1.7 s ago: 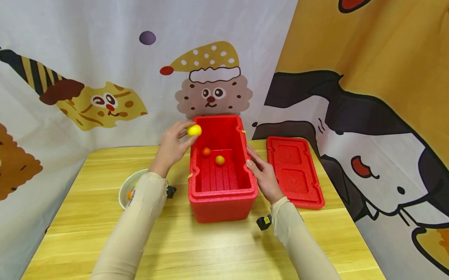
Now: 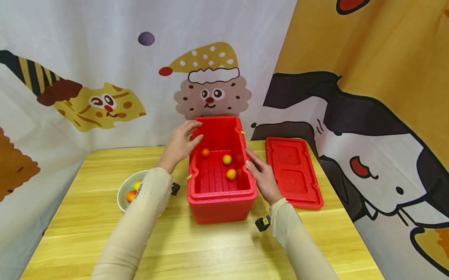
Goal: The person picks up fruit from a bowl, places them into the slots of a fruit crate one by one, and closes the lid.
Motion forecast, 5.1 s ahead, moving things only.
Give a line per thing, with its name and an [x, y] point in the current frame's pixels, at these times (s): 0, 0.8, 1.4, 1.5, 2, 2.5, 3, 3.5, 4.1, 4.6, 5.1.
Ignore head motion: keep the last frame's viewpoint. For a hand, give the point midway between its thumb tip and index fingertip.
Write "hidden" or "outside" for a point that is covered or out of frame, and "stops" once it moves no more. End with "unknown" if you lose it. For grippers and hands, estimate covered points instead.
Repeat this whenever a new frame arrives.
yellow lemon-like fruit: hidden hidden [139, 205] [139, 205] [139, 205] [139, 205] [139, 205] [141, 204] [141, 202] [140, 199] [140, 191]
left hand: [204, 131] [165, 132] [142, 153] [141, 157] [137, 179] [139, 194] [144, 204] [144, 206] [144, 204] [144, 201] [144, 190]

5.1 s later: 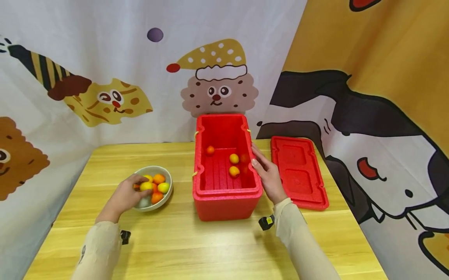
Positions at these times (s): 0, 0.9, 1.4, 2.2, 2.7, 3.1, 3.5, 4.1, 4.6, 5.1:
yellow lemon-like fruit: [146, 187] [164, 161] [176, 146] [194, 134] [207, 124] [210, 120] [216, 121] [210, 157] stops
left hand: [150, 186] [167, 161] [180, 146] [197, 134] [211, 125] [215, 121] [220, 121] [216, 125] [202, 125] [173, 136]

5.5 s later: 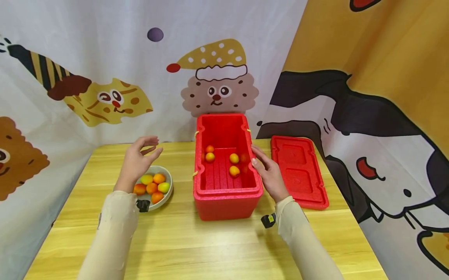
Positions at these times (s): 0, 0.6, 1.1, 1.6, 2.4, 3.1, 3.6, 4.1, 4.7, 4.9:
small orange fruit: [152, 188] [152, 188] [152, 188] [152, 188] [153, 189] [153, 187] [149, 179] [152, 166] [161, 149] [165, 143]
left hand: [161, 144] [153, 169] [152, 183] [157, 190] [156, 188] [157, 188] [152, 179] [153, 165] [162, 148] [165, 141]

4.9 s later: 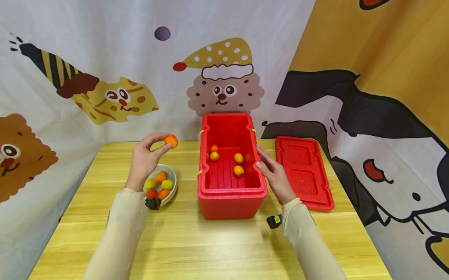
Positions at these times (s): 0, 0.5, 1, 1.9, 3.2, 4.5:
small orange fruit: [170, 142] [182, 129] [194, 123] [218, 127] [238, 147] [238, 147]
left hand: [171, 140] [181, 128] [195, 121] [221, 126] [198, 135] [153, 172]

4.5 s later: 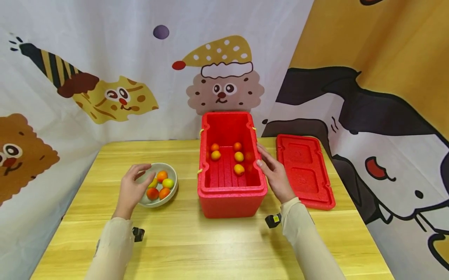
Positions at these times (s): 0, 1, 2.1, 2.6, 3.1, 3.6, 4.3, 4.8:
small red-orange fruit: [152, 194] [152, 194] [150, 192] [149, 191] [147, 173] [151, 159] [165, 139] [182, 129]
left hand: [153, 171] [154, 187] [154, 192] [154, 191] [148, 171] [152, 157] [166, 138] [184, 127]

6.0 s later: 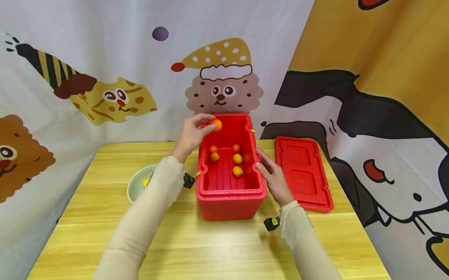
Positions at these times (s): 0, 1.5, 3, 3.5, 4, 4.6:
small red-orange fruit: [215, 125] [222, 151] stops
left hand: [217, 122] [187, 128] [150, 169] [154, 180] [160, 186] [162, 195]

